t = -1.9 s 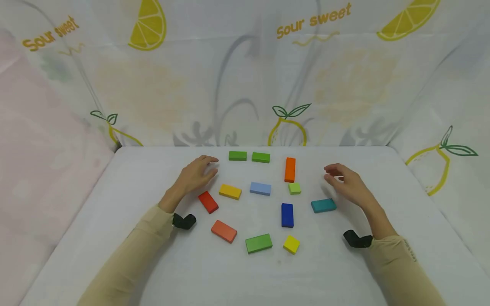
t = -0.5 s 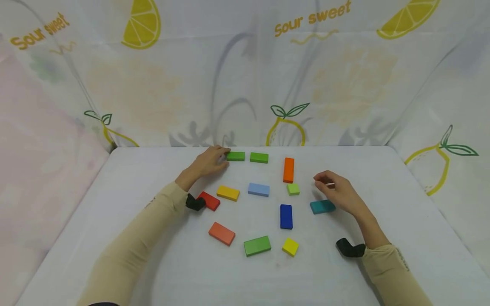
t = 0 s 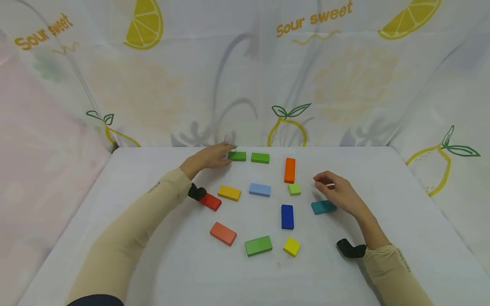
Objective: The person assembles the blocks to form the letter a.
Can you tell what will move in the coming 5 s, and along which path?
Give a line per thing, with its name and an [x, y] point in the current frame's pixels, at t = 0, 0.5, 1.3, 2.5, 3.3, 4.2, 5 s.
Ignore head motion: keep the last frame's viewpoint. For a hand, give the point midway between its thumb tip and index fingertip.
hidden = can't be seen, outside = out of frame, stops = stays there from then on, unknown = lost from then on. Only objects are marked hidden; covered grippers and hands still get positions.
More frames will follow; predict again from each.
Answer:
green rectangular block: [237, 156] [237, 158] [236, 162] [235, 166] [235, 165] [237, 165] [242, 166]
left hand: [229, 155] [230, 158] [229, 163] [227, 167] [228, 167] [230, 167] [235, 168]
right hand: [311, 182] [311, 182] [294, 172] [258, 160] [257, 161] [260, 165] [262, 166]

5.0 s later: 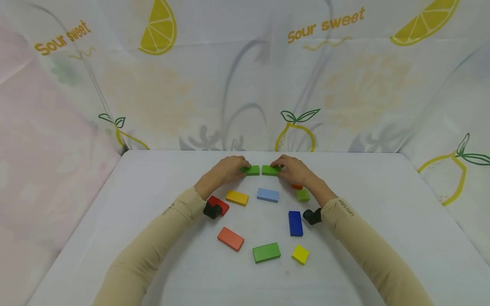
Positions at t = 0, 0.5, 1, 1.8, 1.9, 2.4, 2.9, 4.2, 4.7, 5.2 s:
long orange block: [297, 186] [297, 186] [297, 186] [297, 186] [297, 186] [300, 176] [298, 177] [292, 180] stops
right hand: [270, 170] [272, 170] [272, 170] [280, 164] [285, 163] [295, 169] [293, 172] [287, 175] stops

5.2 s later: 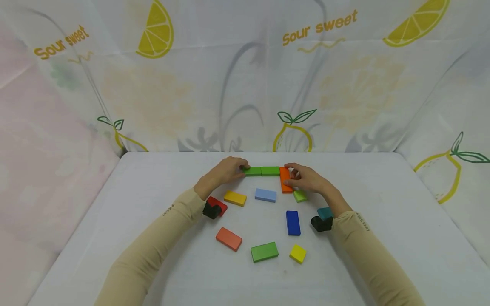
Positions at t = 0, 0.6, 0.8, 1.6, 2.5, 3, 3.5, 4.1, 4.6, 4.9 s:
left hand: [243, 173] [243, 171] [243, 170] [257, 185] [260, 196] stops
right hand: [281, 175] [283, 172] [288, 176] [294, 193] [296, 197] [296, 198] [295, 199] [294, 200] [292, 201] [290, 202]

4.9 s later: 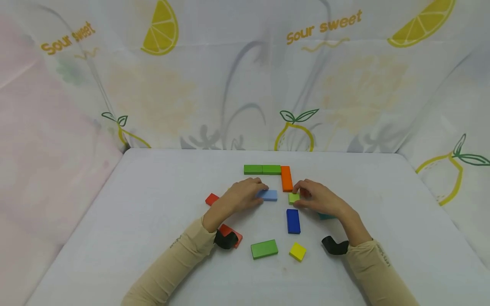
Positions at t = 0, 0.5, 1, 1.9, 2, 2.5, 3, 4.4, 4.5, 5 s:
left hand: [261, 197] [261, 196] [261, 197] [263, 198] [263, 198] [264, 198] [264, 198] [247, 188] [243, 189] [239, 196]

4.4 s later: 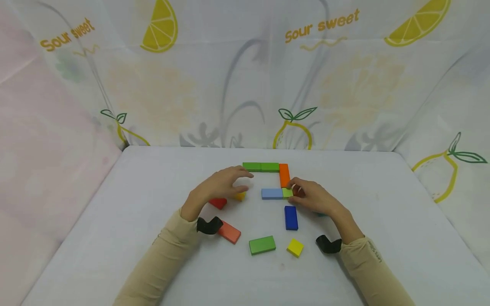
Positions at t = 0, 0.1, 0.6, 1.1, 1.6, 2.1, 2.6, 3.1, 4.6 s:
golden yellow rectangular block: [239, 196] [239, 196] [239, 196] [240, 191] [241, 191] [241, 192] [241, 191] [244, 192] [252, 193]
left hand: [246, 185] [241, 186] [238, 193] [237, 195] [235, 195] [235, 195] [236, 195] [240, 195] [249, 196]

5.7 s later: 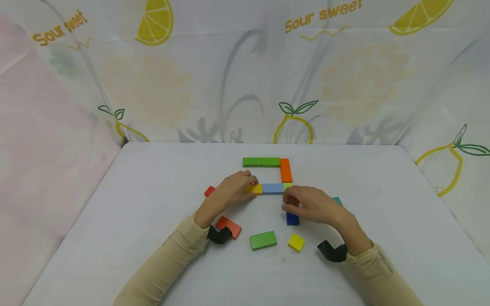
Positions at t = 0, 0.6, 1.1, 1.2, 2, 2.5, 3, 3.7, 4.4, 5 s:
red rectangular block: [210, 192] [210, 192] [210, 192] [210, 192] [214, 202] [215, 203] [215, 203] [217, 202] [219, 201] [221, 202]
left hand: [252, 192] [249, 187] [228, 187] [225, 188] [218, 197] [218, 199] [219, 200] [219, 200] [220, 198] [222, 196]
right hand: [280, 208] [269, 216] [260, 222] [256, 222] [234, 226] [227, 228] [223, 228] [224, 228] [226, 228] [228, 228]

